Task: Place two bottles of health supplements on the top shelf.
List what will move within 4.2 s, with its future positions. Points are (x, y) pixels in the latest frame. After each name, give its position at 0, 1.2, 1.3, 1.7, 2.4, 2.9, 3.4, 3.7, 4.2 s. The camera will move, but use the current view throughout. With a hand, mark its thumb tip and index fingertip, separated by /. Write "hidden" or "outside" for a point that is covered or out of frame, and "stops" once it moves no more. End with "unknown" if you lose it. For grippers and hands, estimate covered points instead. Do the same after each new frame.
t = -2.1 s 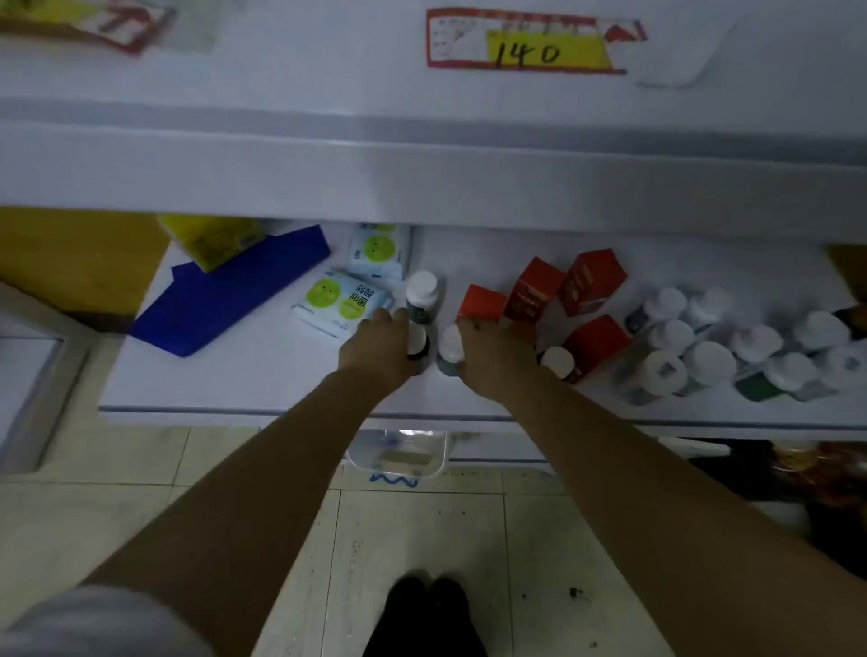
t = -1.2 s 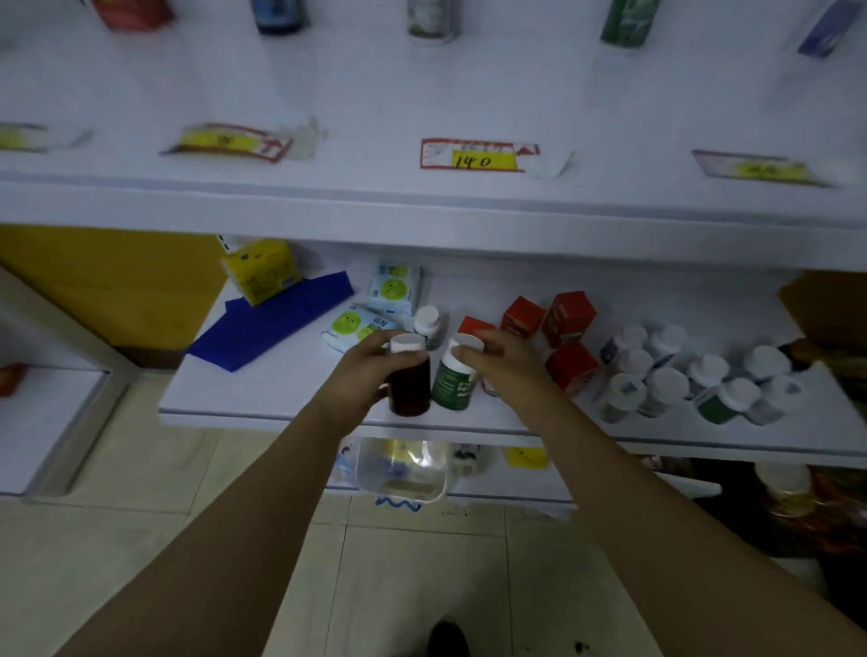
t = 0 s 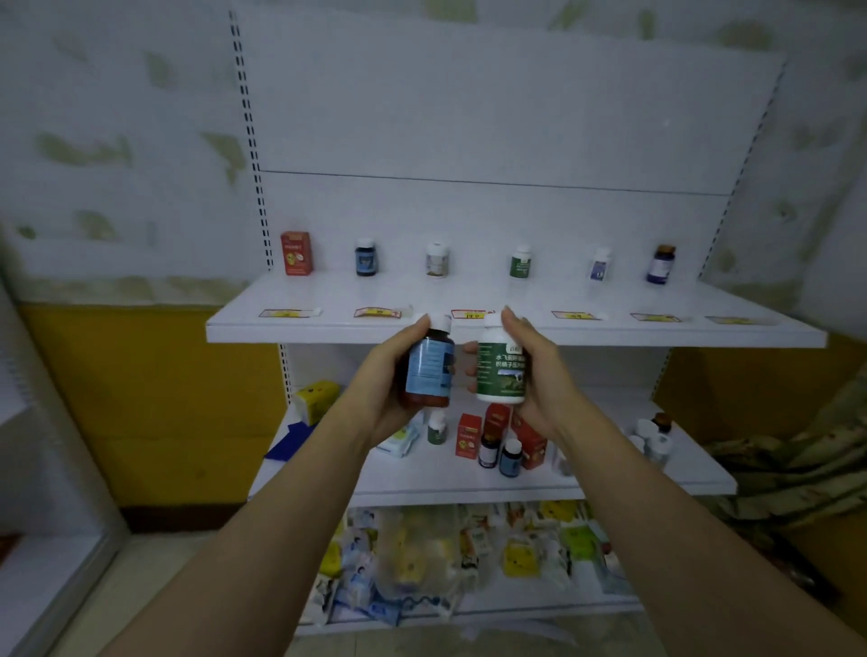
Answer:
brown bottle with blue label: (431, 363) (420, 345) (434, 338) (516, 303) (523, 239) (507, 225) (507, 224) (507, 229) (481, 249)
white bottle with green label: (500, 360) (508, 335) (522, 332) (588, 309) (565, 254) (542, 263) stops
left hand: (437, 320)/(458, 333) (468, 331)/(450, 319) (478, 326)/(462, 316) (544, 290)/(537, 286) (540, 231)/(534, 229) (521, 220)/(516, 218) (520, 220)/(516, 217) (520, 224)/(515, 222) (495, 241)/(489, 238)
right hand: (495, 315)/(475, 320) (489, 294)/(490, 301) (502, 298)/(506, 302) (566, 288)/(573, 285) (548, 259)/(558, 241) (535, 272)/(543, 257) (534, 270)/(542, 256) (546, 279)/(553, 270) (533, 281)/(536, 275)

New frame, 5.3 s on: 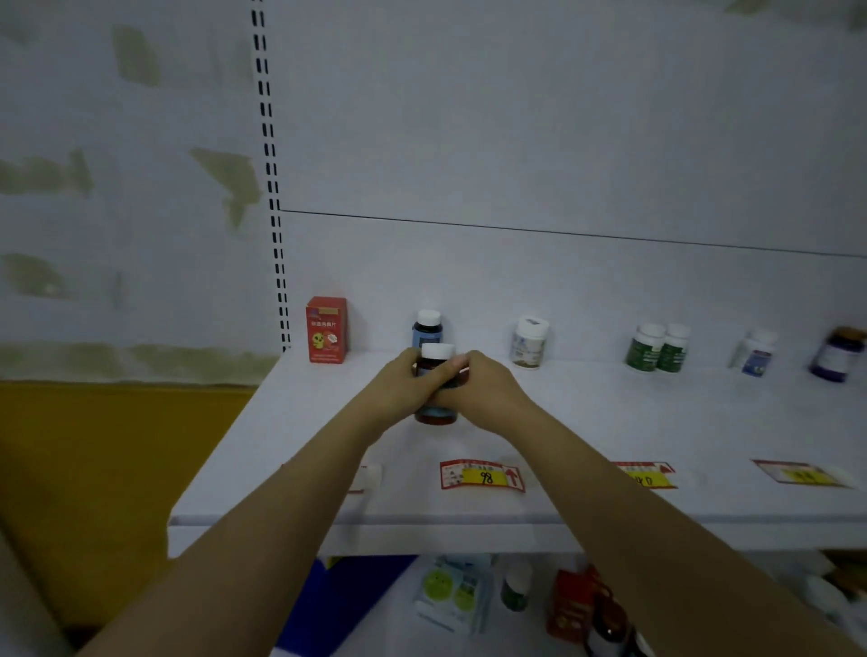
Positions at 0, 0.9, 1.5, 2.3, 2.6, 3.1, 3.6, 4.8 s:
brown bottle with blue label: (436, 385) (454, 340) stops
purple bottle with copper cap: (608, 629) (608, 629) (608, 629) (608, 629) (608, 629) (608, 629) (608, 629) (629, 642)
brown bottle with blue label: (644, 656) (644, 656) (644, 656) (644, 656) (644, 656) (644, 656) (644, 656) (670, 654)
left hand: (461, 354)/(442, 354) (391, 357)/(377, 349) (391, 357)/(378, 350) (407, 446)/(389, 427) (457, 581)/(435, 545) outside outside outside/(628, 625)
right hand: (424, 389)/(445, 368) (440, 355)/(466, 337) (443, 359)/(474, 342) (529, 452)/(531, 416) (646, 640)/(650, 576) outside outside (668, 655)/(670, 629)

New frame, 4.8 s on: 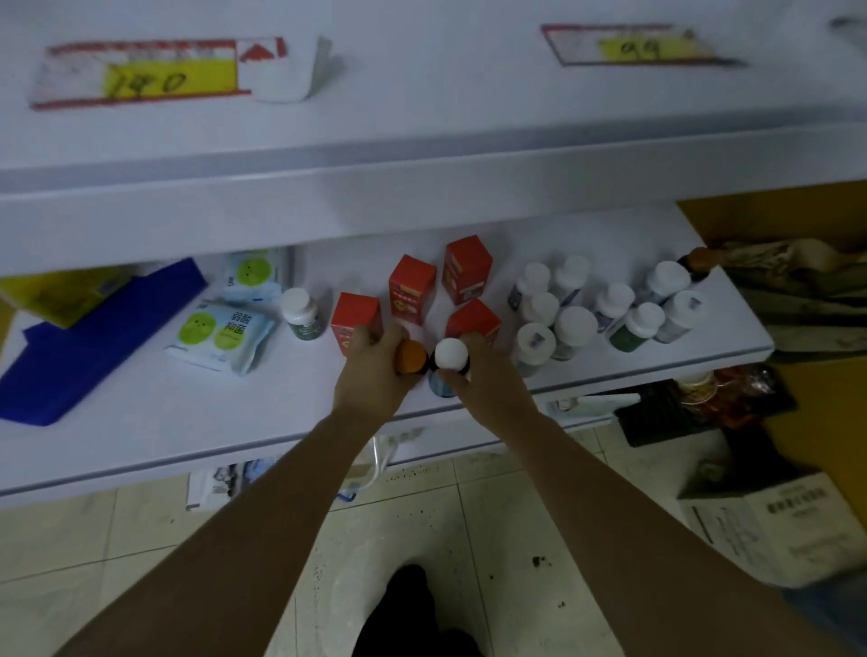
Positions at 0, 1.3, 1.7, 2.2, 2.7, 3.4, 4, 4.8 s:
brown bottle with blue label: (448, 366) hidden hidden hidden hidden hidden hidden outside

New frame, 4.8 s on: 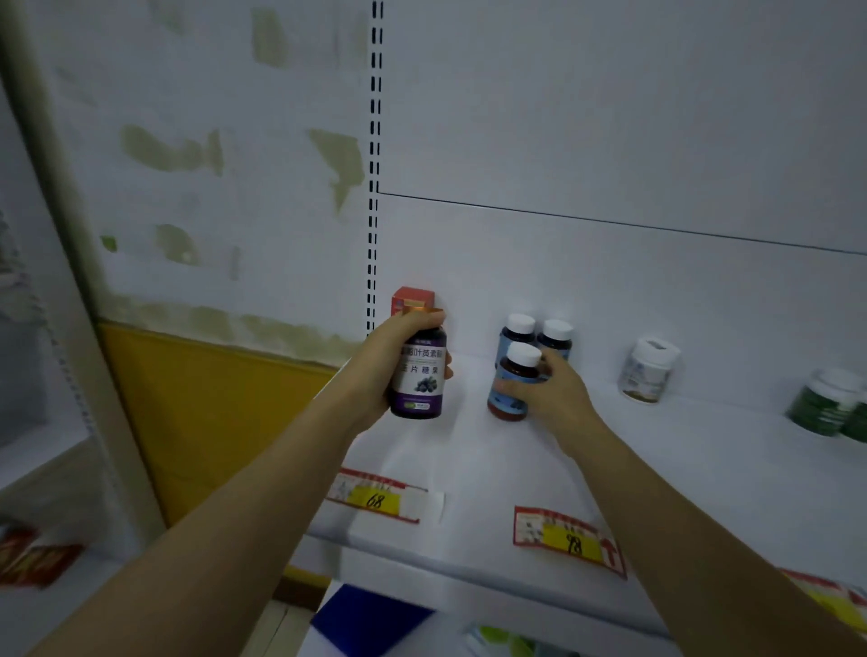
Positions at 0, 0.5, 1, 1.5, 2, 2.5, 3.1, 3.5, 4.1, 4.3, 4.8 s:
purple bottle with copper cap: (419, 367) (439, 339) (429, 361) (623, 472) outside outside outside outside outside outside outside
brown bottle with blue label: (515, 382) (520, 361) stops
left hand: (445, 320)/(441, 334) (466, 300)/(459, 304) (458, 322)/(454, 330) (684, 426)/(674, 434) outside outside outside outside outside outside outside
right hand: (495, 382)/(516, 353) (504, 370)/(525, 356) (549, 395)/(579, 384) outside outside unknown

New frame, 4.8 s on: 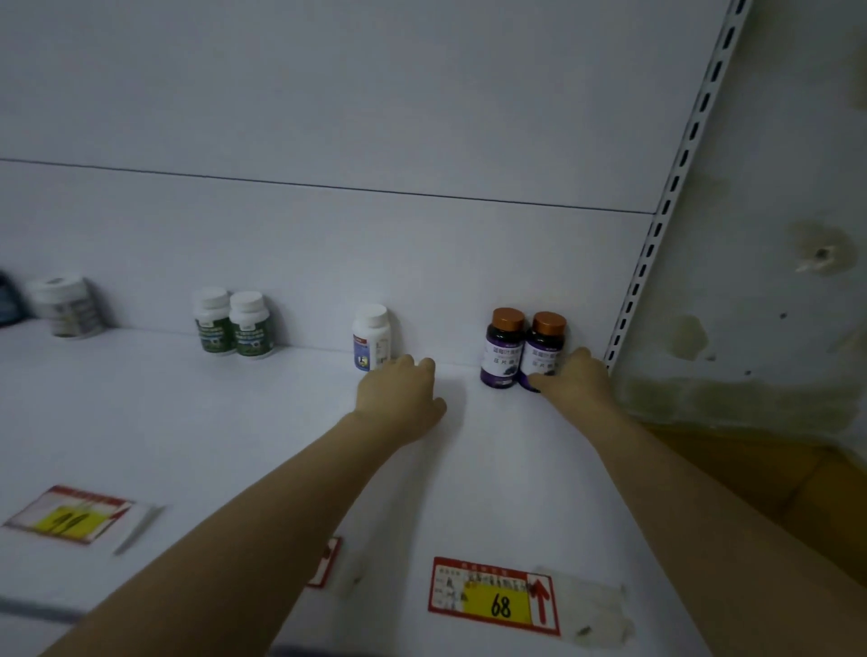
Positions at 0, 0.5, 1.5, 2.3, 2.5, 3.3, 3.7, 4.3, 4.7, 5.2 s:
left hand: (442, 390)/(420, 371) (348, 446)/(338, 408) outside outside outside unknown
right hand: (529, 377)/(560, 362) (534, 485)/(552, 443) outside outside outside unknown

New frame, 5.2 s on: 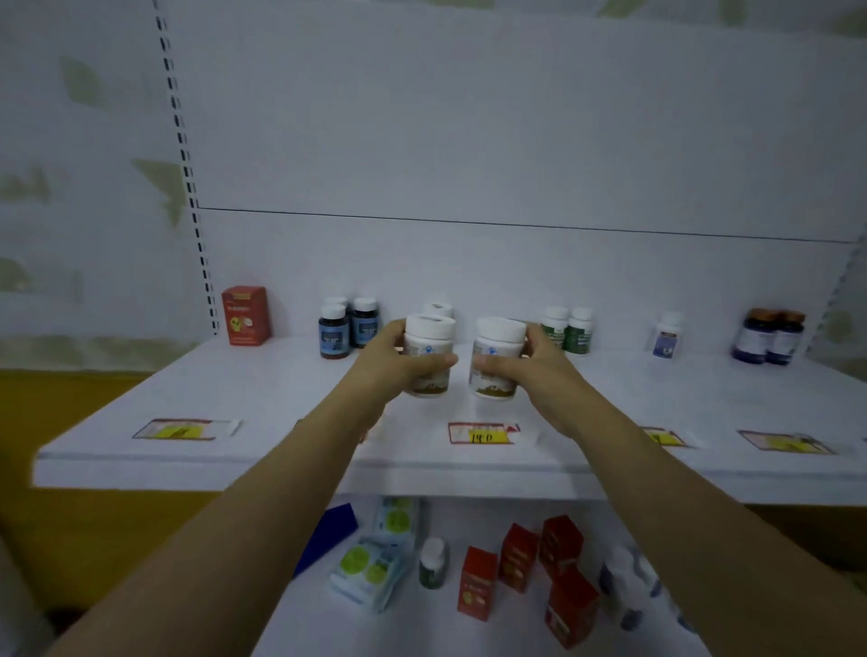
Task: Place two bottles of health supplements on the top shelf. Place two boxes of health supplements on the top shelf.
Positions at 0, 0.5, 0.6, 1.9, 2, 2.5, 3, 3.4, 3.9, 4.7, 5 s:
white jar with printed lid: (428, 355) (436, 338) (436, 335) (441, 338) (441, 338) (441, 338) (441, 338) (441, 338) (441, 338) hidden hidden
white jar with plain lid: (497, 358) (469, 341) (466, 337) (469, 328) (469, 328) (469, 328) (469, 328) (469, 328) (469, 328) hidden hidden
left hand: (456, 356)/(431, 327) (453, 349)/(433, 328) (453, 345)/(434, 328) (428, 366)/(409, 357) (420, 371)/(403, 365) (405, 480)/(383, 451) outside outside outside/(486, 643) (469, 581)/(478, 534) (478, 570)/(484, 548)
right hand: (475, 358)/(493, 328) (454, 351)/(468, 328) (452, 350)/(466, 326) (476, 358)/(488, 349) (478, 364)/(491, 354) (530, 487)/(545, 452) outside outside outside (587, 613)/(554, 560) (580, 609)/(562, 568)

